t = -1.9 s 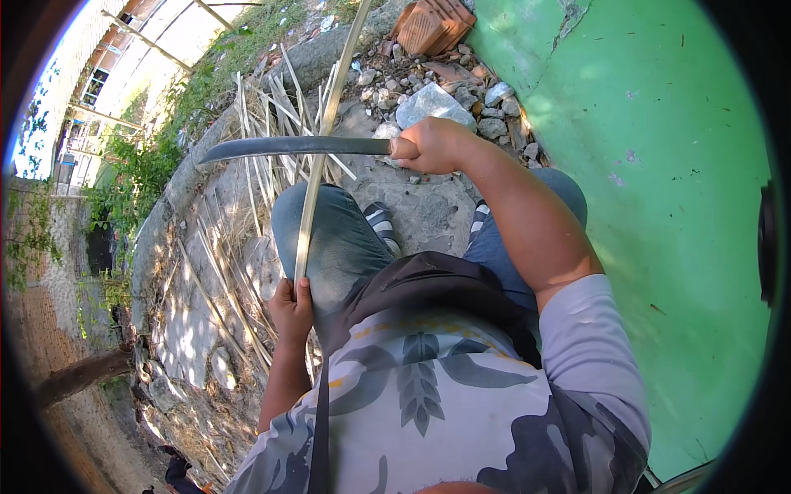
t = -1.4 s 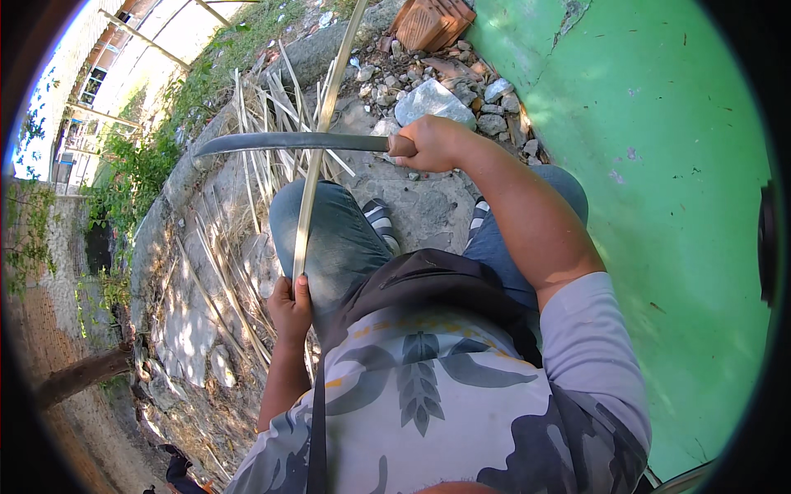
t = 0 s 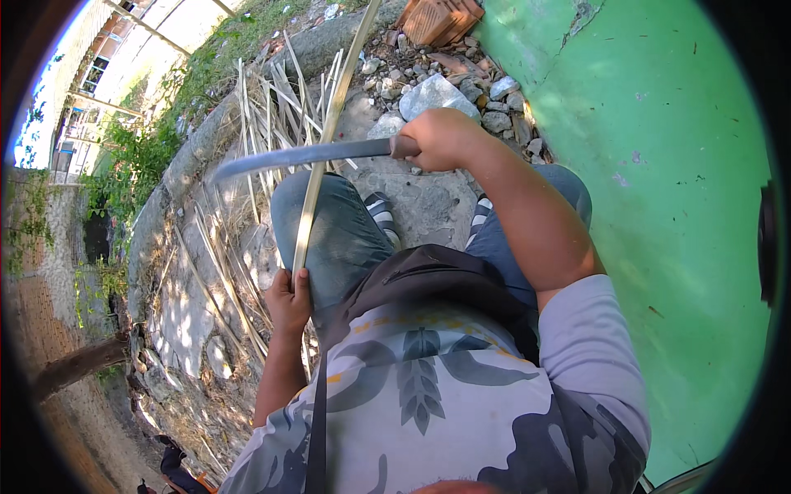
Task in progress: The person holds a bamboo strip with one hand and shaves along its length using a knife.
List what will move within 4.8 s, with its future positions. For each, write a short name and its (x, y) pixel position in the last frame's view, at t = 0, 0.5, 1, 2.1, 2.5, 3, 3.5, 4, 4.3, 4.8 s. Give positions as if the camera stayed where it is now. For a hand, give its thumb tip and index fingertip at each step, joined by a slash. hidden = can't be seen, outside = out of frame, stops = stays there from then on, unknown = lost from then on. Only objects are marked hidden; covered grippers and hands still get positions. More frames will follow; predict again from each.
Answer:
long knife with wooden handle: (334, 152) (350, 104) (334, 101) (313, 172) (319, 161) (328, 123) (336, 100) (352, 78) (315, 142) (306, 146)
long bamboo strip: (325, 142) (333, 138) (337, 118) (339, 100) (348, 112) (355, 112) (345, 121) (345, 120) (330, 131) (342, 101)
right hand: (417, 159)/(416, 150) (424, 134)/(428, 123) (412, 132)/(427, 114) (396, 169)/(412, 144) (395, 162)/(412, 140) (395, 144)/(413, 129) (394, 134)/(416, 123) (405, 112)/(426, 106) (382, 151)/(403, 132) (377, 157)/(403, 136)

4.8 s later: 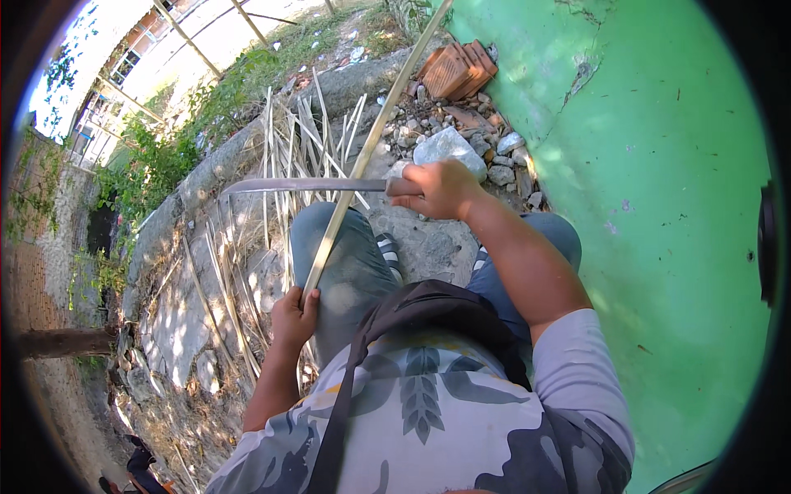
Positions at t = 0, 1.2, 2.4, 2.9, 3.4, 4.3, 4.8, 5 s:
long knife with wooden handle: (334, 184) (382, 140) (372, 164) (365, 165) (362, 158) (365, 131) (370, 121) (387, 112)
long bamboo strip: (368, 148) (415, 201) (403, 214) (403, 212) (402, 211) (421, 190) (444, 158) (455, 151)
right hand: (395, 203)/(419, 187) (426, 177)/(424, 201) (409, 192)/(413, 215) (407, 195)/(411, 216) (407, 191)/(411, 212) (425, 182)/(411, 192) (435, 175)/(421, 192) (430, 188)/(428, 190)

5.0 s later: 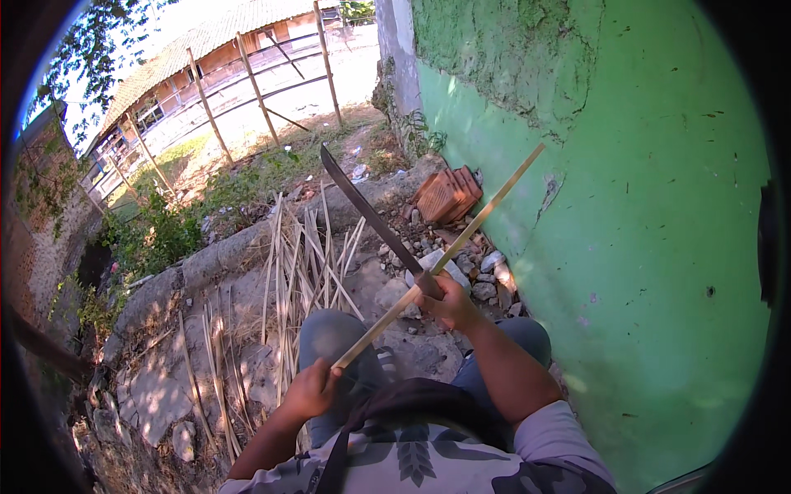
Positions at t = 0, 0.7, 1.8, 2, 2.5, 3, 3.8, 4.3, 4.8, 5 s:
long knife with wooden handle: (384, 232) (365, 268) (380, 241) (390, 234) (395, 219) (397, 223) (358, 285) (362, 265) (385, 234) (349, 315)
long bamboo strip: (439, 266) (406, 231) (398, 238) (400, 233) (394, 230) (394, 226) (397, 223) (393, 226) (393, 229) (396, 231)
left hand: (338, 371)/(330, 372) (337, 347)/(326, 355) (331, 346)/(324, 356) (331, 344)/(323, 356) (336, 347)/(322, 358) stops
right hand: (417, 296)/(415, 299) (428, 288)/(430, 276) (431, 278)/(439, 273) (427, 278)/(439, 272) (432, 274)/(442, 268) (434, 276)/(442, 270) (424, 301)/(428, 291) (424, 290)/(430, 285) (430, 282)/(436, 278) (415, 312)/(418, 303)

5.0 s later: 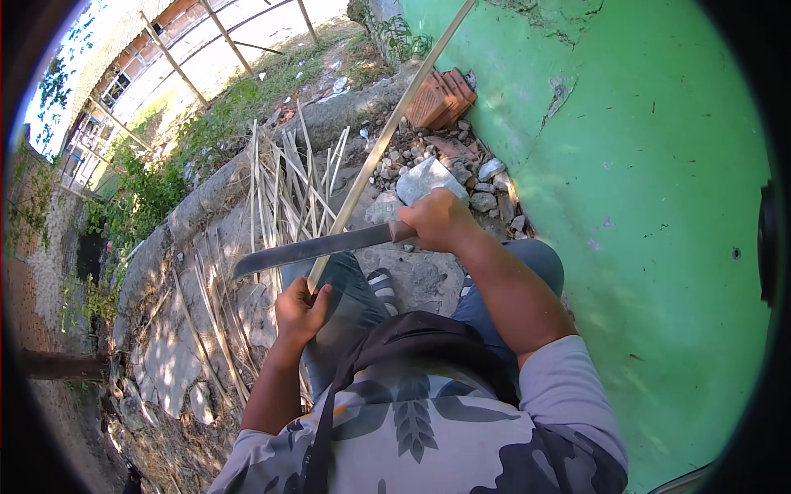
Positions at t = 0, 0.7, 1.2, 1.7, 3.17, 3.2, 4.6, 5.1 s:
long knife with wooden handle: (336, 243) (343, 205) (342, 244) (345, 209) (357, 170) (367, 152) (372, 147) (354, 186)
long bamboo strip: (382, 141) (370, 121) (385, 142) (382, 132) (380, 135) (376, 136) (371, 131) (370, 126)
right hand: (411, 232)/(414, 222) (429, 213)/(431, 204) (422, 232)/(419, 224) (423, 229)/(424, 219) (429, 208)/(431, 201) (430, 198)/(435, 192) (430, 203)/(434, 195) (428, 215)/(428, 210)

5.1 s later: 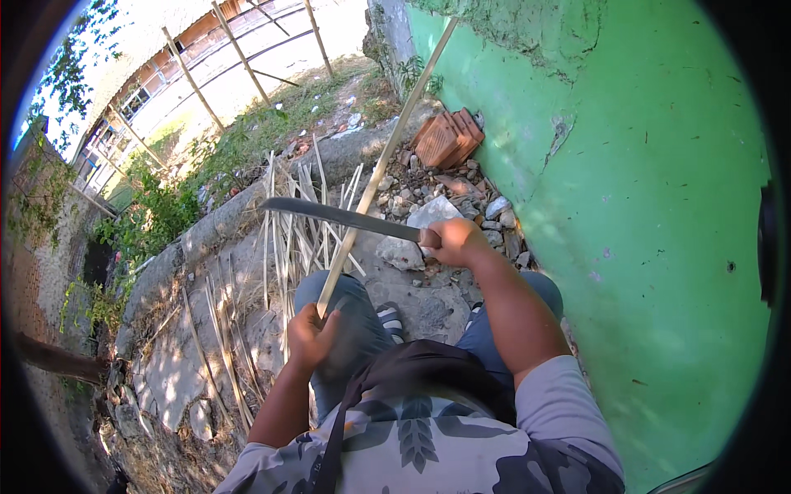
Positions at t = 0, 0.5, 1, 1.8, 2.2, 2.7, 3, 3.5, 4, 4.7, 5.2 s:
long knife with wooden handle: (365, 222) (356, 265) (362, 222) (349, 254) (364, 229) (369, 215) (361, 244) (357, 240) (358, 247) (353, 246) (347, 264)
right hand: (433, 251)/(434, 246) (429, 265)/(427, 258) (422, 251)/(423, 244) (426, 267)/(423, 259) (431, 251)/(431, 244) (428, 250)/(433, 243) (431, 259)/(430, 251) (421, 262)/(424, 255) (425, 264)/(426, 257) (421, 264)/(425, 259) (415, 272)/(419, 264)

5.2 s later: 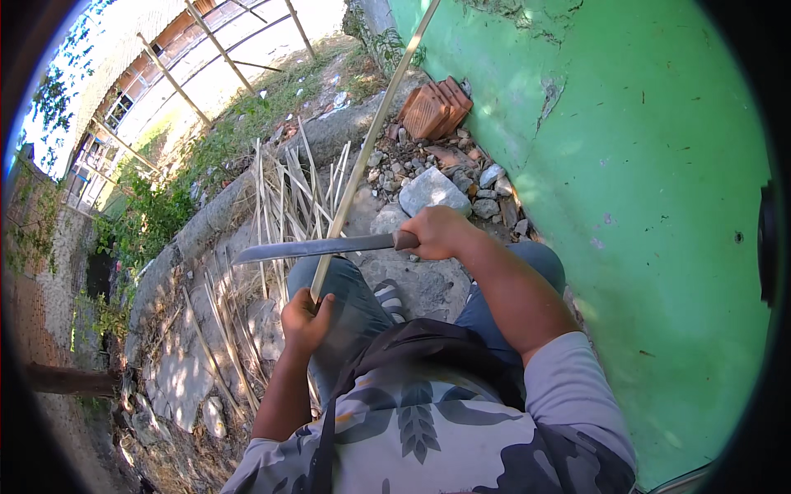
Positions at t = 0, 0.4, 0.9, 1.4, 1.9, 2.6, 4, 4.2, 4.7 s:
long knife with wooden handle: (339, 245) (350, 212) (352, 209) (358, 185) (370, 163) (355, 190) (345, 212) (337, 251) (339, 247)
long bamboo strip: (368, 146) (368, 147) (367, 149) (365, 146) (359, 152) (359, 160) (353, 156) (355, 159) (358, 159)
right hand: (409, 248)/(413, 239) (421, 236)/(420, 227) (418, 232)/(417, 227) (421, 222)/(419, 218) (426, 212)/(427, 207) (420, 226)/(422, 219) (414, 235)/(415, 227) (413, 247)/(411, 240) (414, 247)/(410, 238)

